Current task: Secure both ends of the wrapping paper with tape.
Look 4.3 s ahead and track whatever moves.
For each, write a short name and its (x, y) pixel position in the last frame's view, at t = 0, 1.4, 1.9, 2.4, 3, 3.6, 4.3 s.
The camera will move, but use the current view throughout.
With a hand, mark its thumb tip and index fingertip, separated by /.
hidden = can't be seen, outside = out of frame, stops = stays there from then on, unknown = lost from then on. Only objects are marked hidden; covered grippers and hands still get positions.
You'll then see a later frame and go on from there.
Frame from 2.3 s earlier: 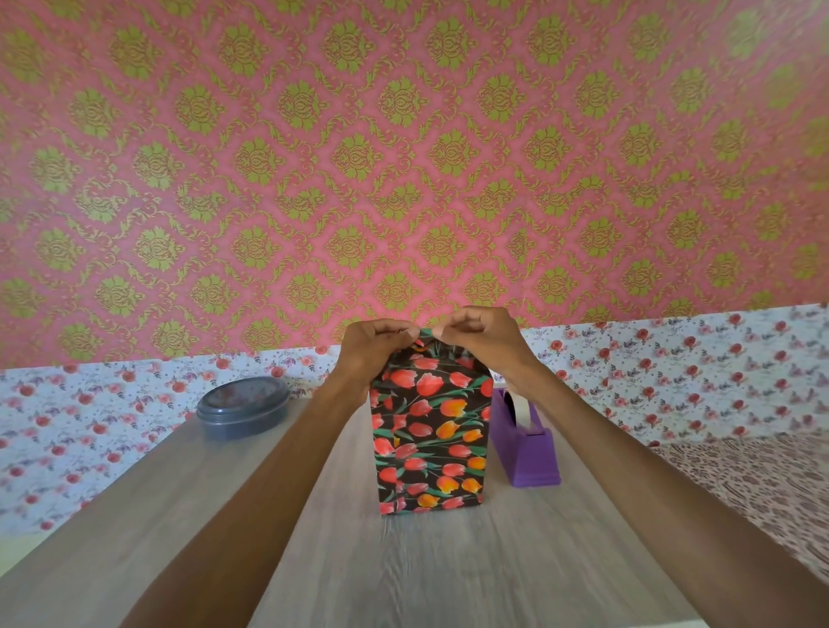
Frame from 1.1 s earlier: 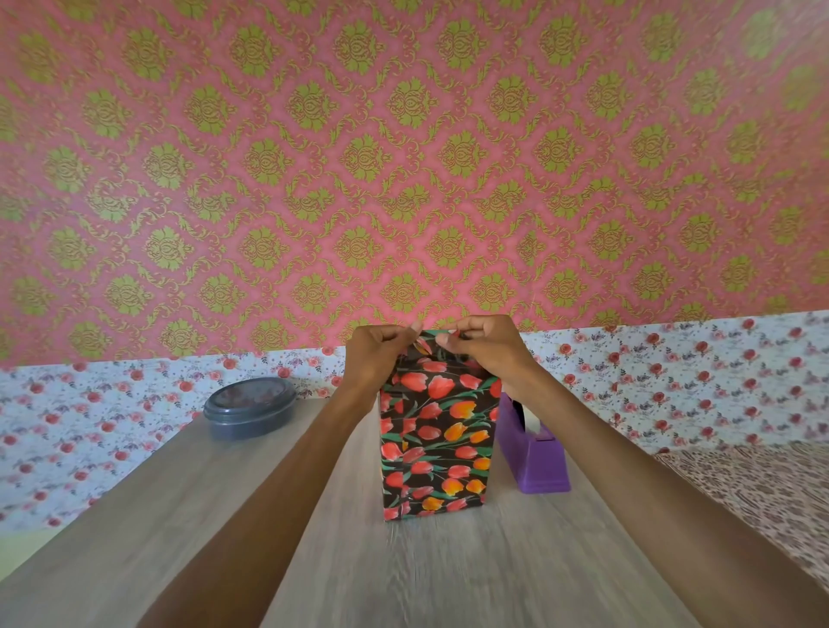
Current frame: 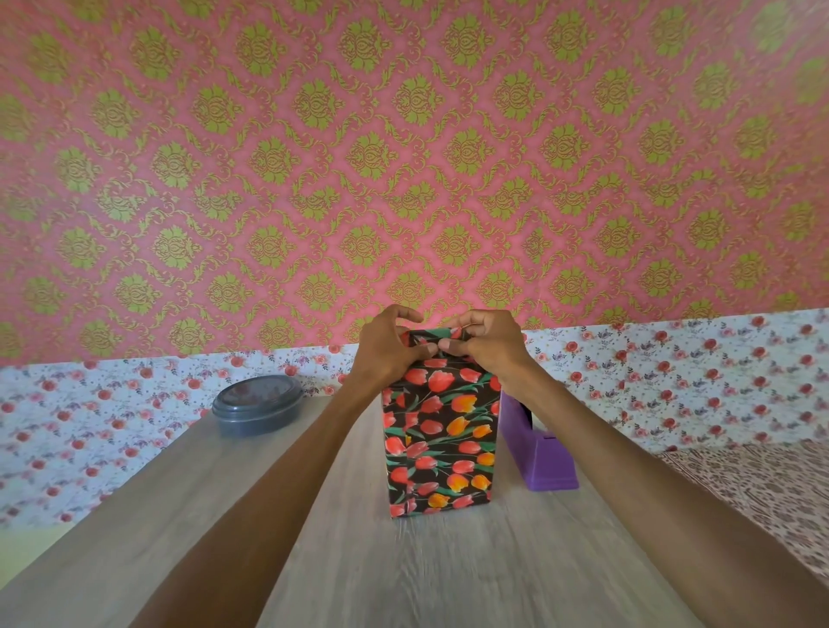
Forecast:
box wrapped in tulip-print paper: (440, 430) (429, 428) (432, 430) (429, 431) (435, 417) (443, 421) (465, 434)
left hand: (438, 345)/(418, 321) (356, 324)/(398, 351) (404, 346)/(405, 361) (412, 354)/(413, 361) (427, 388)/(419, 383) (438, 434)/(423, 410) (468, 450)/(436, 420)
right hand: (439, 344)/(447, 329) (428, 351)/(424, 346) (430, 361)/(428, 364) (437, 377)/(428, 364) (469, 440)/(449, 404) (456, 441)/(462, 421) (566, 420)/(566, 440)

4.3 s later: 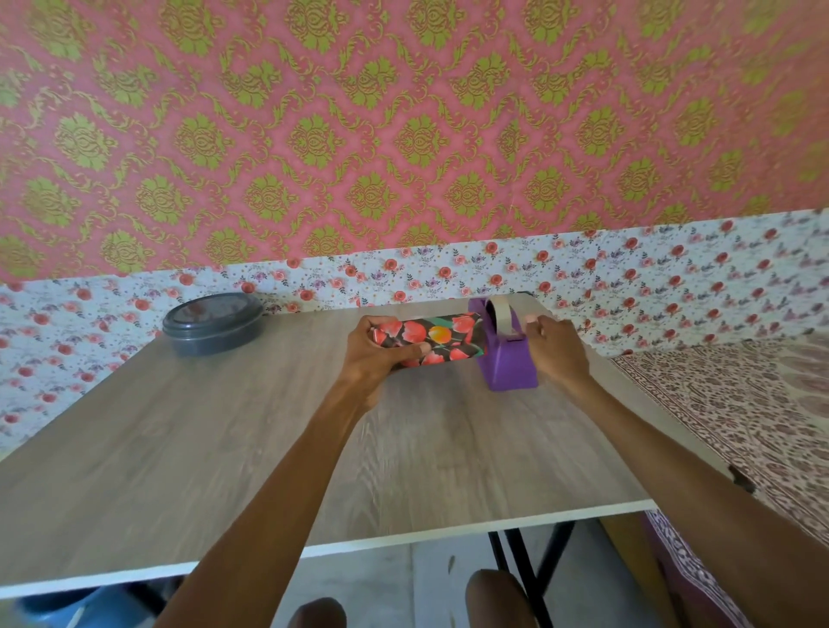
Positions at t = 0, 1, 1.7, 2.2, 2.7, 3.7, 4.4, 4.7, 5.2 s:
right hand: (532, 323)/(530, 342) (506, 332)/(506, 330) (505, 349)/(508, 347) (515, 360)/(522, 354) (495, 357)/(505, 312) (442, 338)/(491, 337) (440, 334)/(473, 341) (472, 325)/(483, 348) (511, 315)/(519, 336)

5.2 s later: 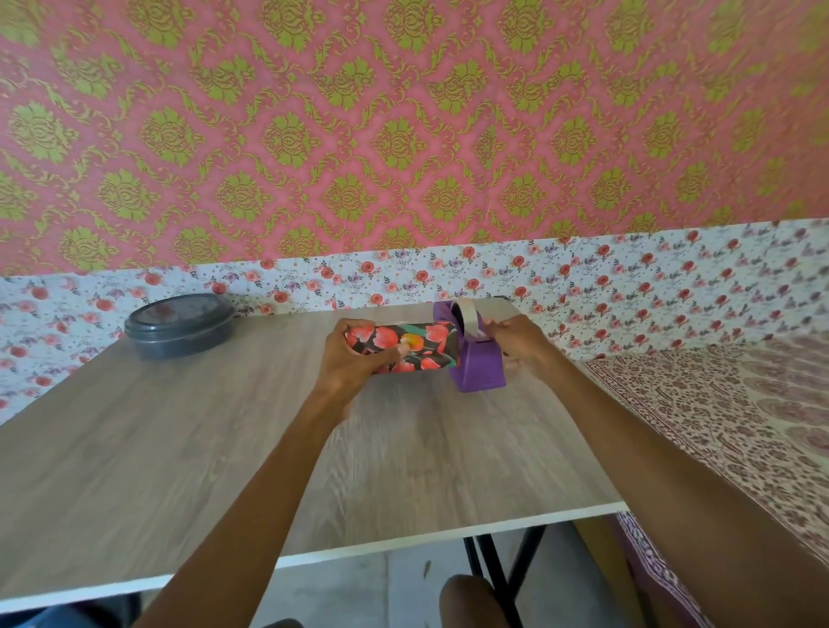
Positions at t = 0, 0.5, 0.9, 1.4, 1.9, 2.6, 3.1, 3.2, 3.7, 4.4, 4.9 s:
box wrapped in tulip-print paper: (404, 346) (400, 348) (399, 350) (399, 350) (400, 349) (399, 346) (396, 346) (396, 348) (393, 345) (381, 339) (380, 347)
purple tape dispenser: (473, 348) (470, 350) (469, 352) (470, 351) (468, 353) (448, 363) stops
left hand: (407, 349)/(374, 327) (402, 350)/(373, 328) (401, 355)/(375, 330) (402, 352)/(380, 330) (404, 354)/(380, 331) (404, 348)/(374, 327) (402, 351)/(372, 329) (400, 349)/(369, 330) (397, 348)/(368, 328) (387, 344)/(356, 325) (383, 337)/(354, 323)
right hand: (483, 320)/(491, 341) (479, 338)/(473, 338) (489, 335)/(484, 336) (480, 354)/(480, 350) (502, 356)/(499, 357) (434, 343)/(478, 261) (429, 340)/(463, 265) (428, 344)/(453, 304) (403, 343)/(435, 332) (413, 336)/(425, 306) (394, 325)/(396, 282)

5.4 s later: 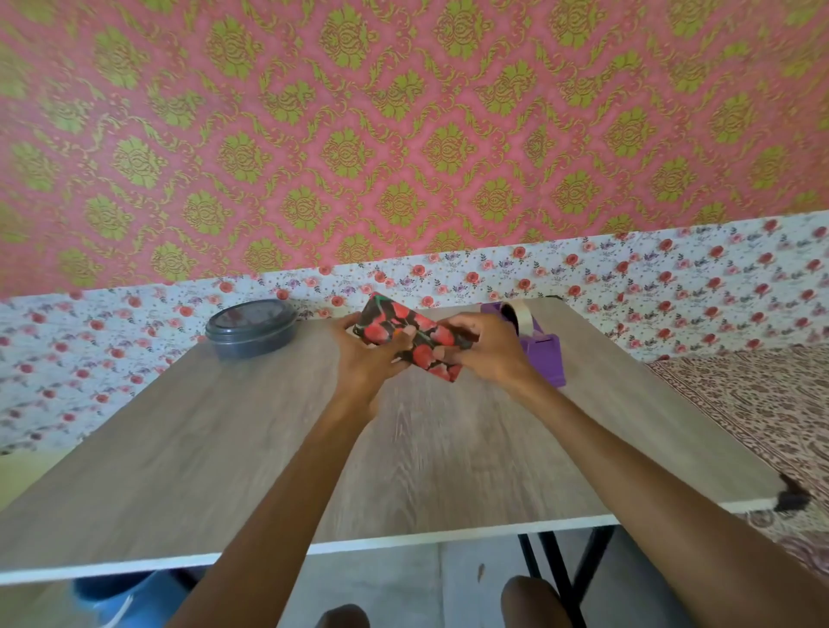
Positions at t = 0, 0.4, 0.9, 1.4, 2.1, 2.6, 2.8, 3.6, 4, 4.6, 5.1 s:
box wrapped in tulip-print paper: (413, 337) (439, 362) (436, 365) (432, 364) (431, 366) (432, 366) (432, 365) (433, 368) (428, 370) stops
left hand: (417, 333)/(373, 320) (442, 372)/(439, 345) (446, 392)/(443, 372) (443, 389)/(440, 378) (441, 392)/(440, 382) (442, 395)/(441, 384) (443, 395)/(441, 384) (448, 396)/(443, 378) (451, 391)/(442, 377) (444, 396)/(439, 385) (442, 396)/(441, 381)
right hand: (430, 356)/(435, 330) (448, 374)/(445, 349) (555, 329)/(565, 347) (530, 346)/(537, 349) (532, 344)/(536, 339) (536, 357)/(536, 355) (536, 364)/(535, 367) (507, 389)/(501, 388) (466, 407)/(467, 326) (469, 402)/(452, 323) (471, 392)/(465, 377)

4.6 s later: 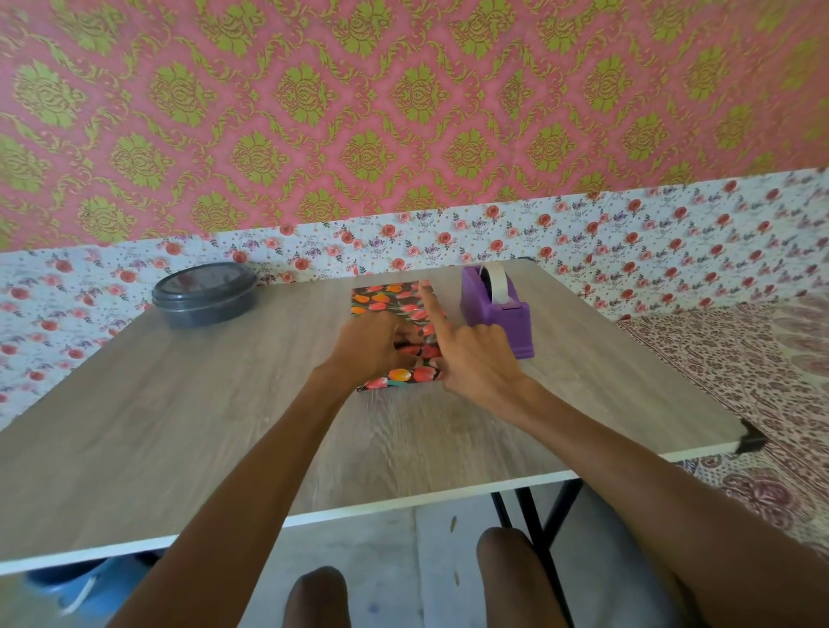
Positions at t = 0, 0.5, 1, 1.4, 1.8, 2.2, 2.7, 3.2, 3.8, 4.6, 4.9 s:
box wrapped in tulip-print paper: (398, 333) (401, 335) (400, 334) (399, 334) (397, 320) (359, 288) (382, 344) (394, 365) (384, 366) (397, 364) (397, 364)
purple tape dispenser: (496, 312) (496, 312) (496, 312) (496, 312) (496, 312) (496, 312) (496, 312) (488, 298) (511, 311) (585, 313) (584, 314)
left hand: (421, 358)/(415, 347) (418, 359)/(417, 343) (420, 364)/(419, 346) (410, 372)/(416, 341) (332, 296)/(329, 282) (312, 306)/(284, 294) (321, 329)/(303, 323) (323, 342)/(307, 318) (471, 335)/(447, 316) (481, 336)/(459, 314) (480, 337)/(457, 315)
right hand: (446, 363)/(429, 282) (448, 354)/(442, 338) (437, 362)/(437, 335) (431, 359)/(435, 333) (431, 333)/(445, 326) (437, 311)/(426, 323) (446, 301)/(450, 311) (470, 311)/(481, 344) (512, 332)/(546, 310) (584, 333)/(625, 314) (588, 337)/(627, 316)

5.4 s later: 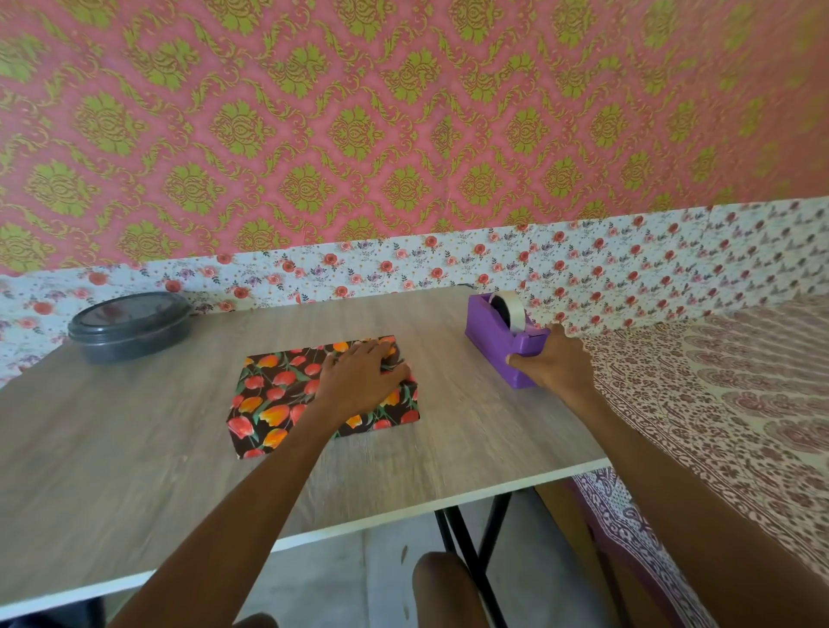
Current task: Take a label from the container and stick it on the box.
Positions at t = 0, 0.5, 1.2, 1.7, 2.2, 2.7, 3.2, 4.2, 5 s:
round gray plastic container: (132, 338) (132, 338) (109, 337) (119, 340) (78, 408) (100, 470) (88, 472) (87, 471) (107, 469)
round gray container lid: (129, 315) (129, 315) (111, 310) (119, 314) (79, 368) (99, 428) (90, 431) (87, 429) (83, 391)
left hand: (407, 362)/(389, 340) (316, 319)/(321, 316) (143, 410)/(124, 381) (143, 412)/(124, 381) outside/(21, 390) outside outside outside outside
right hand: (507, 361)/(542, 341) (388, 321)/(384, 319) (132, 343)/(129, 328) (147, 327)/(136, 327) (133, 390)/(105, 382) (70, 422)/(72, 367) (49, 408)/(81, 369) (86, 407)/(114, 389) (58, 324)/(80, 346)

